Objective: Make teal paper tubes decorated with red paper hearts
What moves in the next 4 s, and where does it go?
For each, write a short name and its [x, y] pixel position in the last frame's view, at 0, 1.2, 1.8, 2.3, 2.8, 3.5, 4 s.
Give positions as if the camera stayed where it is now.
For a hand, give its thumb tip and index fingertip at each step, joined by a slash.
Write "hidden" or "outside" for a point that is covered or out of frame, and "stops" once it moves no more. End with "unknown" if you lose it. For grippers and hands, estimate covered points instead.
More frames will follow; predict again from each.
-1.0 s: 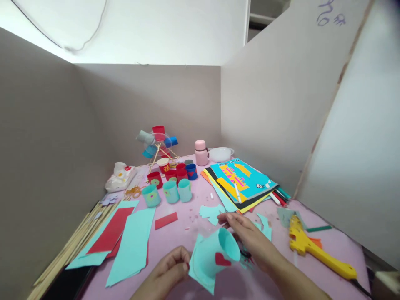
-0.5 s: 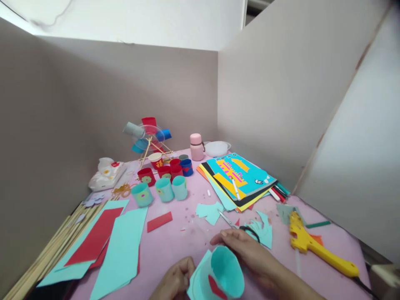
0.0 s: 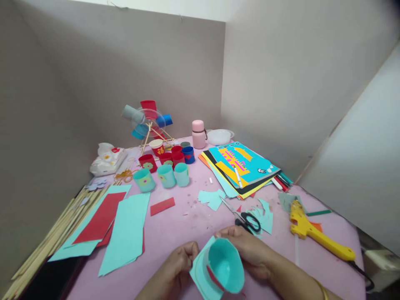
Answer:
teal paper tube with red heart and base: [217, 268] [213, 243] [209, 240] [205, 234] [206, 234] [202, 244] [205, 243]
left hand: [198, 263]/[195, 269] [203, 242]/[213, 243] [198, 239]/[205, 235] [206, 249]/[207, 237] [204, 253]/[205, 237] [191, 250]/[187, 221] [192, 237]/[194, 227]
right hand: [213, 233]/[222, 253] [215, 226]/[222, 245] [216, 227]/[222, 245] [216, 227]/[215, 241] [216, 227]/[216, 242] [214, 231]/[212, 244] [213, 232]/[215, 247]

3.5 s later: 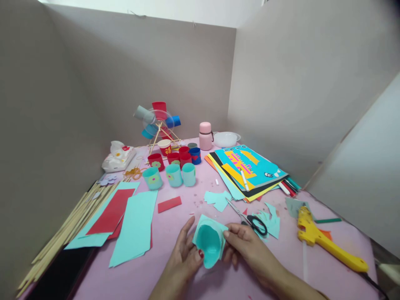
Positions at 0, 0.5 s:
left hand: [200, 246]/[194, 219] [200, 235]/[201, 226]

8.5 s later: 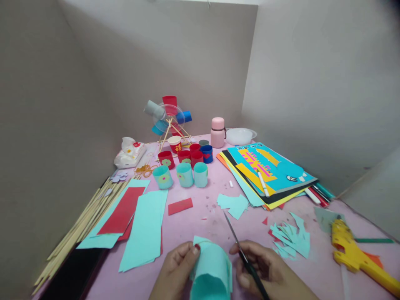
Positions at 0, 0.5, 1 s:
teal paper tube with red heart and base: [211, 271] [199, 244] [196, 247]
black-handled scissors: [244, 257] [256, 236] [273, 222]
left hand: [202, 245]/[199, 265] [197, 240]/[194, 257] [195, 243]/[195, 249]
right hand: [235, 286]/[228, 259] [250, 234]/[242, 231] [264, 217]/[262, 213]

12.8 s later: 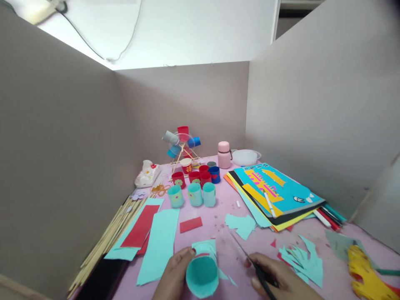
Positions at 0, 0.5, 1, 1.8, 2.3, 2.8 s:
teal paper tube with red heart and base: [203, 270] [210, 265] [210, 265] [210, 265] [210, 265] [248, 296]
black-handled scissors: [255, 267] [252, 248] [264, 241] [290, 233] [268, 248] [265, 255]
left hand: [199, 246]/[198, 261] [196, 232]/[193, 215] [238, 224]/[239, 230] [191, 244]/[186, 232] [201, 287]/[210, 288] outside/[235, 284]
right hand: [250, 282]/[243, 273] [266, 261]/[249, 234] [275, 251]/[264, 231] [284, 227]/[273, 226] [257, 246]/[253, 240] [253, 265]/[251, 248]

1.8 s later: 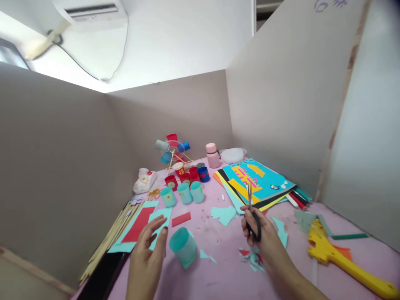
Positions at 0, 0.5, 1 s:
teal paper tube with red heart and base: [184, 247] [184, 247] [212, 263]
black-handled scissors: [252, 215] [237, 229] [232, 234]
left hand: [170, 230]/[169, 223] [181, 263]/[189, 265] [201, 279]/[204, 256]
right hand: [245, 210]/[241, 212] [225, 228]/[228, 225] [220, 242]/[224, 231]

